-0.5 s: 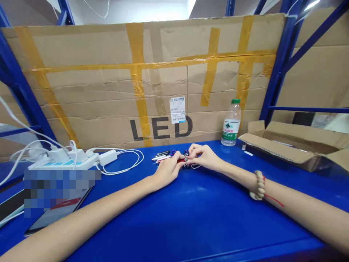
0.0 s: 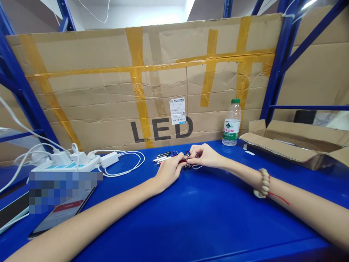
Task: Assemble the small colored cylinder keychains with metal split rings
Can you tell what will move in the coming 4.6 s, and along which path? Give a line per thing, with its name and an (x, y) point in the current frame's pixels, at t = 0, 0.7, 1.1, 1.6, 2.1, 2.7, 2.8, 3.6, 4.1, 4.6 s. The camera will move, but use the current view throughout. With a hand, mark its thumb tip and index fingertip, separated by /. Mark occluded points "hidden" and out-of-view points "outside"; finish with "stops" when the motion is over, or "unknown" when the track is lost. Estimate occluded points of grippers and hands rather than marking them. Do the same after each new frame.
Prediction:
small red cylinder keychain: (183, 161) (181, 157) (182, 158) (182, 162) (182, 160) (181, 157) (176, 156) (172, 155) stops
left hand: (185, 162)/(187, 163) (185, 158)/(189, 159) (186, 159)/(185, 166) (186, 164)/(185, 165) (184, 162)/(185, 163) (184, 159)/(184, 158) (181, 154)/(181, 153) (178, 151)/(178, 151) stops
right hand: (187, 162)/(192, 162) (186, 157)/(187, 155) (188, 159)/(187, 158) (187, 164)/(192, 164) (185, 161)/(190, 163) (185, 154)/(192, 158) (186, 153)/(191, 156) (183, 167)/(179, 164) (182, 169)/(179, 169) (181, 169)/(178, 168)

